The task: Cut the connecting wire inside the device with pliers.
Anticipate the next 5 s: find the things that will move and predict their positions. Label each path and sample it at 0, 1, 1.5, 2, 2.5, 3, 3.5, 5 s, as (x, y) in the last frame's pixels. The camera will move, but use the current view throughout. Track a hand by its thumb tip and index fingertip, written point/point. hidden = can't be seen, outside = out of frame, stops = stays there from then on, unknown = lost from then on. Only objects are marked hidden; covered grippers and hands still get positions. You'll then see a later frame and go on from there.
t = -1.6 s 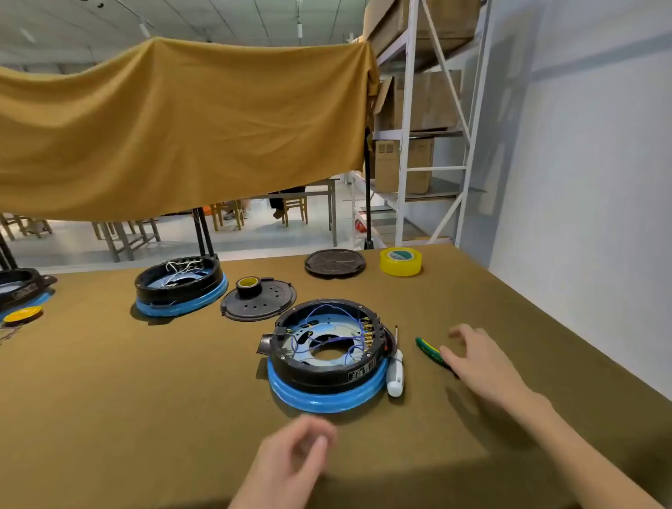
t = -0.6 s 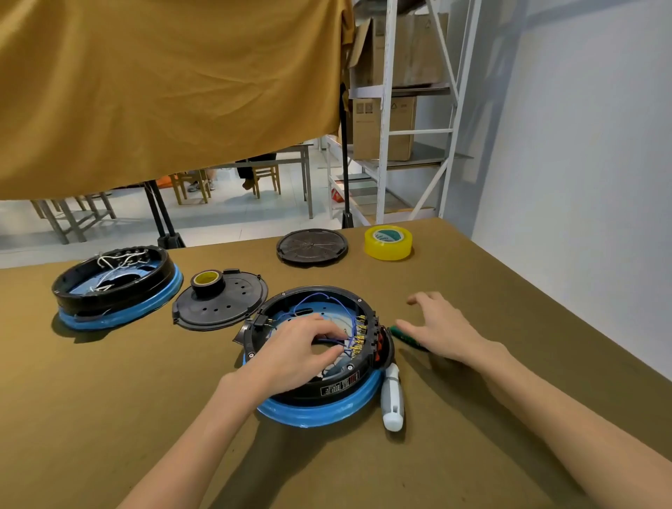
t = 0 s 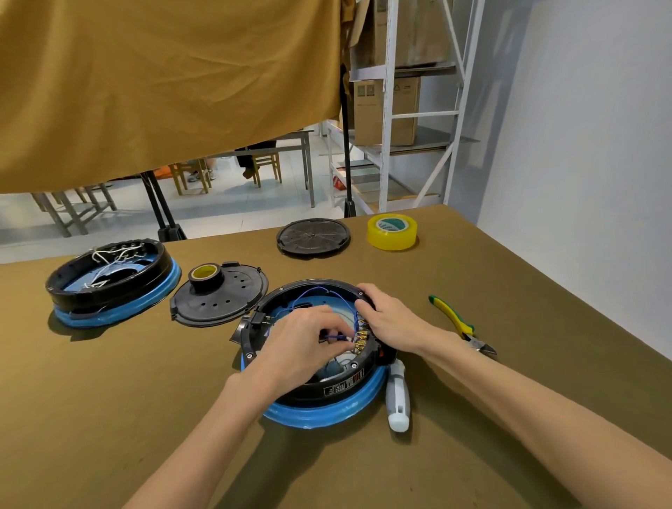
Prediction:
round black and blue device with blue wires: (317, 354) (299, 362) (298, 366) (298, 365) (300, 364) (307, 367) (305, 365) (303, 373)
yellow and green pliers: (460, 331) (460, 331) (460, 331) (460, 331) (460, 331) (460, 331) (460, 331) (360, 298)
left hand: (354, 341)/(354, 335) (343, 330)/(345, 333) (342, 334)/(340, 340) (336, 329)/(335, 335) (339, 334)/(344, 331) (344, 322)/(339, 331) (349, 315)/(344, 317) (345, 307)/(362, 286)
right hand: (356, 297)/(352, 287) (334, 288)/(318, 287) (333, 289)/(315, 289) (333, 289)/(316, 288) (332, 289)/(317, 288) (345, 295)/(335, 293) (381, 289)/(387, 283) (333, 276)/(335, 296)

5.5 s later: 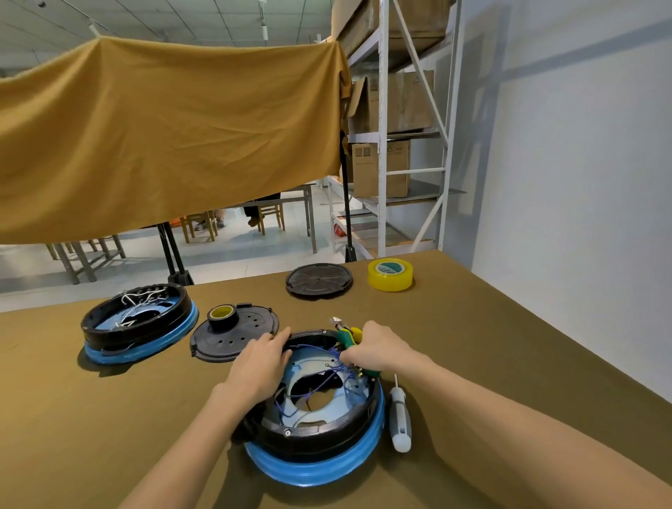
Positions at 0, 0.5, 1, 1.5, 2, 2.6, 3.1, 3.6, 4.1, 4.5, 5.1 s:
round black and blue device with blue wires: (314, 405) (322, 407) (328, 394) (327, 413) (331, 425) (333, 424) (335, 417) stops
yellow and green pliers: (350, 338) (325, 324) (334, 320) (314, 337) (318, 369) (312, 369) (304, 359) (312, 350) (316, 353) (325, 362) (325, 363)
left hand: (288, 345)/(286, 322) (274, 364)/(247, 381) (292, 336)/(300, 326) (278, 337)/(291, 333) (272, 364)/(289, 352) (271, 365)/(289, 353) (272, 362)/(288, 350) (273, 362)/(287, 351) (286, 357)/(293, 341) stops
right hand: (341, 358)/(360, 351) (324, 347)/(338, 316) (333, 341)/(346, 312) (319, 360)/(322, 323) (316, 391)/(321, 346) (316, 391)/(320, 345) (317, 368)/(321, 340) (314, 363)/(325, 331) (320, 365)/(327, 331) (323, 373)/(328, 343) (326, 374)/(329, 349)

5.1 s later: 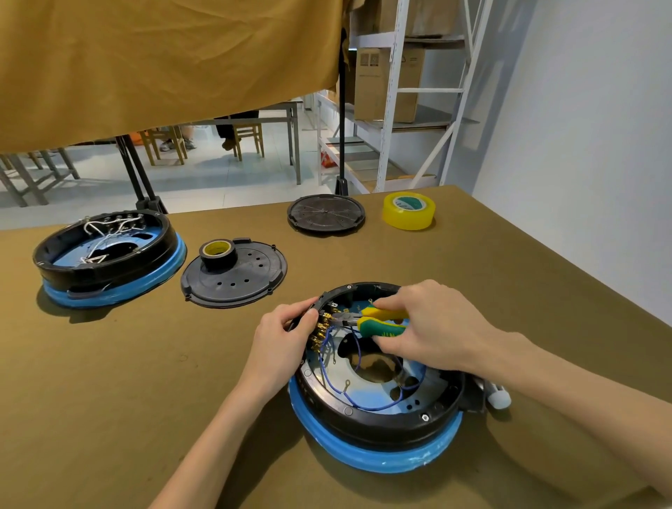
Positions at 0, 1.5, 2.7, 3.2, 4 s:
yellow and green pliers: (376, 320) (373, 320) (366, 324) (357, 322) (363, 323)
right hand: (371, 331)/(367, 300) (369, 331)/(369, 292) (356, 334)/(356, 288) (351, 331)/(364, 292) (357, 335)/(366, 295)

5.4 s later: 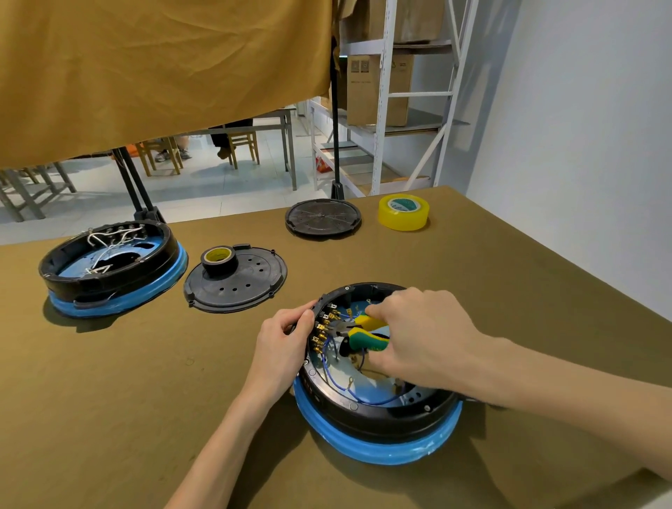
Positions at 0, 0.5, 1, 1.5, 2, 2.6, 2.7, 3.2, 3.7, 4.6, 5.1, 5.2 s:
yellow and green pliers: (364, 332) (369, 329) (371, 333) (373, 337) (384, 335) (384, 334) (383, 334) (374, 345) (456, 286) (478, 308) stops
short blue wire piece: hidden hidden hidden hidden hidden hidden hidden hidden (360, 328) (424, 296) (497, 319) (510, 324)
left hand: (307, 309)/(314, 295) (308, 308)/(316, 295) (308, 309)/(315, 295) (310, 310)/(315, 296) (309, 310)/(318, 297) (309, 309)/(317, 298) (308, 309)/(317, 299) (309, 308)/(318, 299) (371, 333)/(367, 305) (403, 302)/(390, 264) (318, 298)/(334, 280) (311, 302)/(330, 282)
right hand: (361, 340)/(362, 304) (366, 341)/(364, 306) (365, 343)/(363, 308) (369, 348)/(370, 319) (374, 347)/(377, 308) (375, 346)/(374, 302) (375, 344)/(374, 301) (369, 355)/(362, 309) (438, 291)/(456, 281) (446, 278)/(440, 281) (475, 280)/(467, 282) (420, 279)/(412, 280)

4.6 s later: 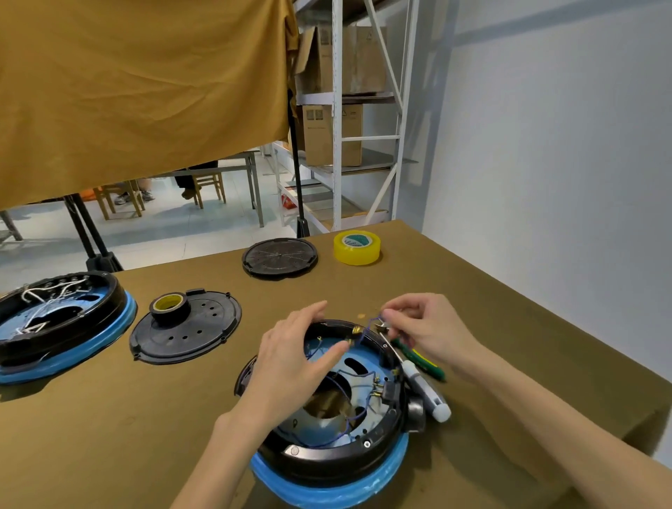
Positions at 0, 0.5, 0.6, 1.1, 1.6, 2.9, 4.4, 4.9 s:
yellow and green pliers: (418, 358) (418, 358) (418, 358) (418, 358) (418, 358) (418, 358) (418, 358) (402, 335)
short blue wire piece: (369, 330) (412, 341) (421, 344) stops
left hand: (344, 339)/(331, 302) (265, 340)/(281, 321) (259, 345)/(278, 323) (253, 348)/(271, 331) (254, 349)/(272, 333) (254, 349)/(272, 333) (266, 348)/(270, 328) (274, 344)/(280, 327)
right hand: (385, 312)/(380, 315) (415, 311)/(409, 313) (361, 314)/(355, 315) (286, 349)/(290, 356) (288, 349)/(290, 353) (291, 345)/(288, 352) (295, 336)/(297, 341) (389, 346)/(415, 325)

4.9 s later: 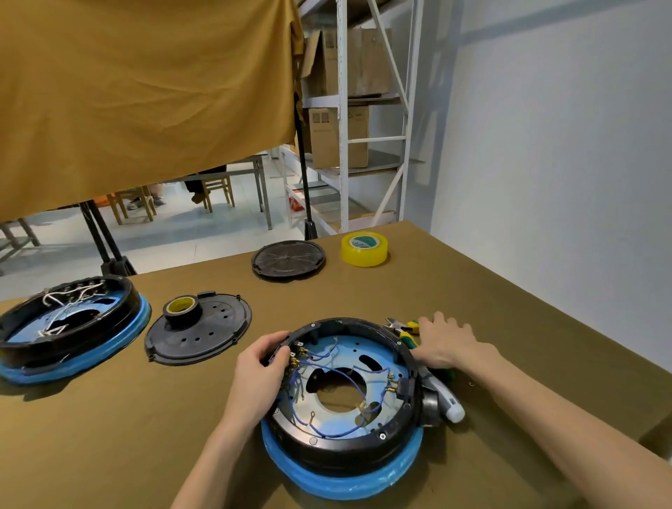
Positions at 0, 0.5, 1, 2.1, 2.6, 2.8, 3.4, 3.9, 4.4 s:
yellow and green pliers: (411, 336) (418, 337) (399, 281) (344, 299) (338, 350) (335, 349) (329, 350) (336, 352) (337, 354)
right hand: (397, 347)/(424, 325) (407, 355)/(430, 340) (405, 268)/(394, 291) (347, 312)/(345, 295) (341, 364)/(347, 341) (340, 363)/(347, 343) (327, 360)/(343, 337) (331, 364)/(348, 341) (331, 363)/(345, 335)

